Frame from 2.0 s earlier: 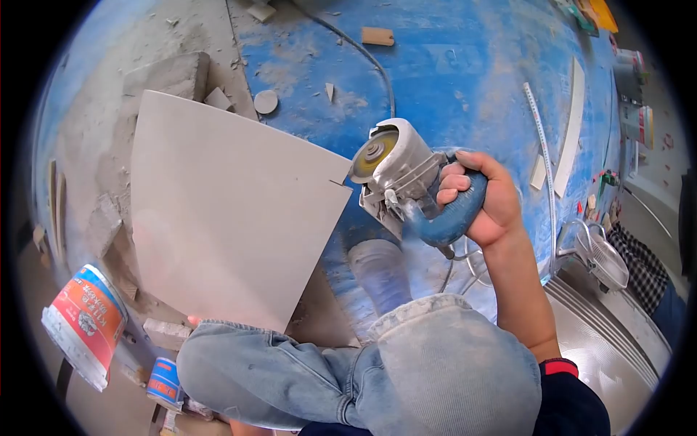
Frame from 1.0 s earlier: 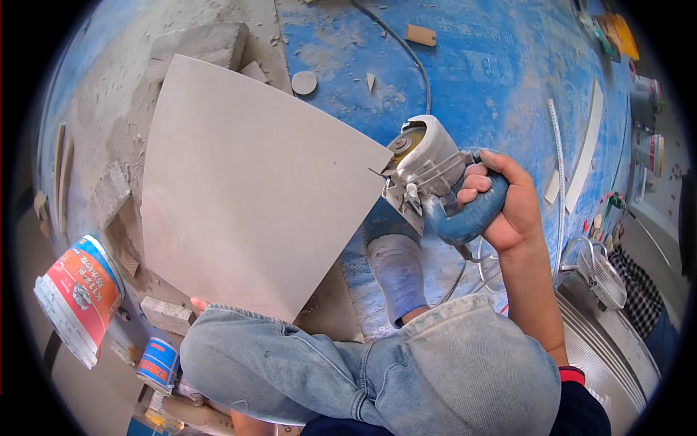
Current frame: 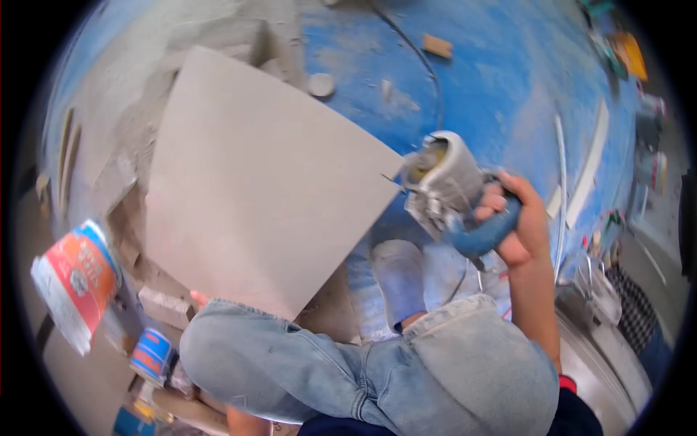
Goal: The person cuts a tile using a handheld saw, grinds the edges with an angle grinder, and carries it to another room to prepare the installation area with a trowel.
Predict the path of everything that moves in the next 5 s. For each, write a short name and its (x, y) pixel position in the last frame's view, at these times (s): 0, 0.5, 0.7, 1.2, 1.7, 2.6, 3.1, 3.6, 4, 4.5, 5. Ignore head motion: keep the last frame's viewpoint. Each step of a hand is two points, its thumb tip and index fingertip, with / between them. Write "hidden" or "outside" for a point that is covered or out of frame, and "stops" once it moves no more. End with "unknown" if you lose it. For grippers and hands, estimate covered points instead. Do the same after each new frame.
large beige ceramic tile: (261, 183) (240, 202) (241, 203) (223, 221) (227, 220) (185, 239) (196, 273) (205, 251) (206, 239) (192, 328) (192, 328)
blue handheld tile saw: (457, 198) (530, 159) (528, 159) (520, 192) stops
green angle grinder: hidden (247, 377) (247, 377) (247, 377) (247, 377) (247, 377) (247, 377) (247, 377) (256, 371) (252, 382) (214, 408)
left hand: (193, 286)/(214, 292) (191, 293)/(215, 294) (195, 291)/(216, 291) (185, 291)/(194, 288) (155, 196)/(144, 188) (232, 335)/(238, 304) (253, 331)/(262, 313) (245, 335)/(250, 320) (271, 367)/(268, 382) (266, 383)/(265, 388) (242, 427)/(221, 413)
right hand: (509, 172)/(506, 182) (567, 166)/(559, 166) (578, 176)/(582, 175) (343, 238)/(340, 238) (323, 241)/(325, 238) (101, 134)/(141, 91) (126, 211)/(146, 173) (143, 164)/(156, 135) (135, 205)/(125, 184) (189, 345)/(186, 331) (227, 421)/(213, 393)

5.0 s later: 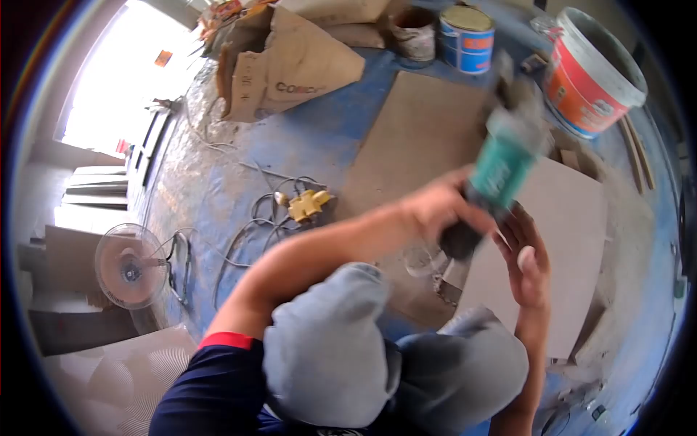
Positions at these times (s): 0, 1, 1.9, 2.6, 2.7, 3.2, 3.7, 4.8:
large beige ceramic tile: (553, 256) (553, 256) (545, 263) (543, 298) (541, 295) (538, 297) (535, 301) (549, 307)
green angle grinder: (498, 174) (499, 406) (469, 420) (448, 401) (445, 399) (438, 388) (448, 389) (514, 406)
left hand: (491, 228)/(500, 190) (416, 391)/(457, 412) (475, 285)/(481, 298) (499, 268)/(506, 289) stops
right hand: (528, 249)/(517, 211) (507, 409)/(502, 395) (476, 418)/(482, 410) (429, 399)/(460, 398) (423, 398)/(458, 398) (413, 391)/(450, 389) (422, 396)/(458, 391) (496, 410)/(519, 400)

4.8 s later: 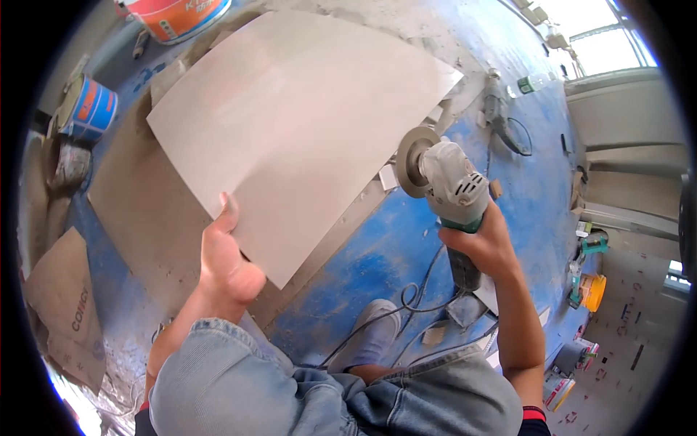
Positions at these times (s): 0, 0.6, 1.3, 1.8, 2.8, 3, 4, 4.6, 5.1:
large beige ceramic tile: (296, 129) (309, 116) (311, 114) (276, 135) (241, 88) (236, 82) (248, 80) (262, 76) (260, 73)
green angle grinder: (455, 202) (483, 160) (485, 154) (432, 226) (406, 268) (342, 285) (342, 252) (315, 281) (336, 249)
left hand: (230, 190)/(269, 184) (226, 192)/(264, 186) (225, 192)/(264, 185) (228, 198)/(260, 189) (174, 154)/(221, 137) (164, 151)/(213, 130) (169, 147)/(212, 132) (175, 155)/(220, 137) (171, 149)/(214, 134)
right hand: (448, 231)/(452, 190) (473, 177)/(474, 155) (475, 171)/(476, 150) (428, 262)/(435, 215) (383, 306)/(396, 256) (331, 325)/(351, 259) (334, 306)/(358, 235) (324, 315)/(343, 247) (335, 300)/(362, 227)

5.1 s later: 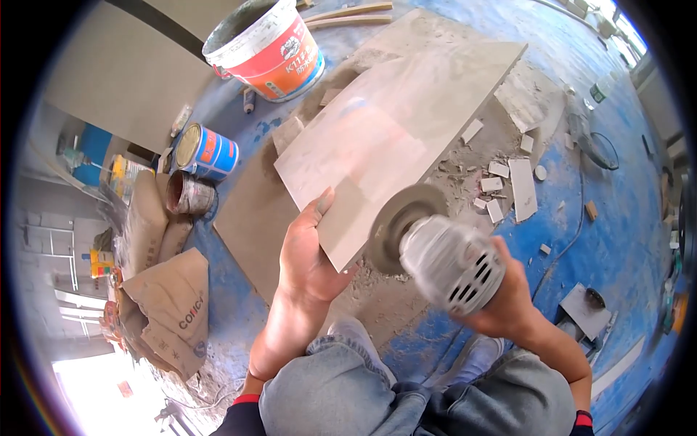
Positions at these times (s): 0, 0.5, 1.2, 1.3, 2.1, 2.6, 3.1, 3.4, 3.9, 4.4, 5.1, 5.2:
large beige ceramic tile: (383, 136) (399, 130) (402, 126) (401, 126) (412, 118) (406, 121) (408, 118) (405, 119) (408, 119) (411, 118) (398, 157) (398, 158)
green angle grinder: (450, 264) (492, 210) (492, 207) (498, 193) (552, 140) (557, 130) (558, 128) (560, 129) (558, 129) (540, 155) (581, 254) (578, 266)
left hand: (325, 192)/(356, 182) (328, 192)/(352, 187) (330, 192)/(353, 187) (328, 191)/(352, 186) (333, 193)/(354, 188) (324, 194)/(348, 188) (327, 193)/(351, 189) (324, 196)/(349, 191) (324, 197)/(350, 191) (326, 197)/(352, 190) (368, 238)/(386, 237) (371, 239)/(387, 238)
right hand: (447, 304)/(469, 246) (484, 259)/(501, 208) (494, 252)/(504, 199) (497, 243)/(507, 192) (542, 156)/(540, 135) (550, 136)/(547, 129) (553, 132)/(551, 125) (554, 134)/(552, 126) (553, 137)/(550, 130) (533, 183)/(531, 152) (582, 256)/(576, 241) (579, 268)/(573, 253)

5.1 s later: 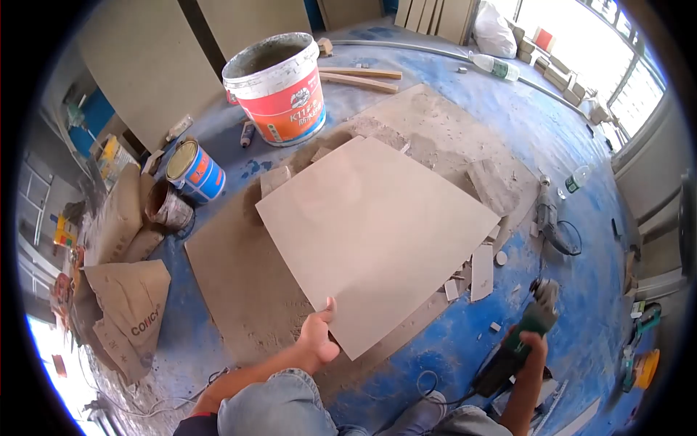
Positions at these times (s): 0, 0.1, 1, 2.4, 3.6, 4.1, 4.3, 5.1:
large beige ceramic tile: (372, 231) (372, 232) (353, 231) (372, 174) (305, 165) (259, 156) (247, 161) (238, 144)
green angle grinder: (527, 332) (523, 343) (501, 356) (508, 364) (507, 348) (471, 251) (376, 218) (260, 225)
left hand: (332, 298)/(348, 300) (335, 299)/(349, 301) (338, 321)/(336, 307) (323, 167)/(323, 151) (221, 198)/(231, 176) (196, 221)/(203, 196) (217, 224)/(215, 198) (226, 224)/(224, 194)
right hand: (527, 334)/(524, 322) (523, 344)/(520, 331) (498, 365)/(493, 352) (508, 369)/(499, 357) (506, 355)/(499, 339) (463, 279)/(458, 249) (362, 250)/(372, 214) (263, 280)/(262, 234)

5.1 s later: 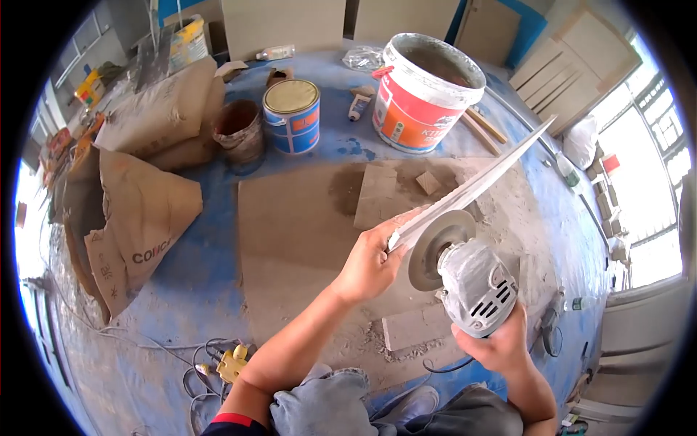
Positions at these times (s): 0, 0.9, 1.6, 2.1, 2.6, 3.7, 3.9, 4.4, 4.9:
large beige ceramic tile: (474, 187) (477, 187) (474, 186) (480, 185) (474, 184) (446, 203) (447, 200) (461, 192) (506, 191)
green angle grinder: (477, 286) (468, 264) (467, 260) (457, 267) (484, 241) (515, 226) (520, 221) (535, 210) (583, 229)
left hand: (404, 244)/(420, 215) (403, 248)/(417, 210) (402, 248)/(415, 209) (403, 251)/(419, 218) (401, 242)/(407, 223) (400, 242)/(404, 226) (398, 243)/(402, 227) (401, 243)/(403, 227) (440, 219)/(451, 174)
right hand: (459, 332)/(475, 293) (457, 309)/(472, 272) (456, 308)/(472, 269) (452, 313)/(472, 268) (476, 286)/(489, 247) (506, 254)/(513, 221) (511, 248)/(516, 217) (528, 226)/(529, 205) (577, 232)/(574, 219)

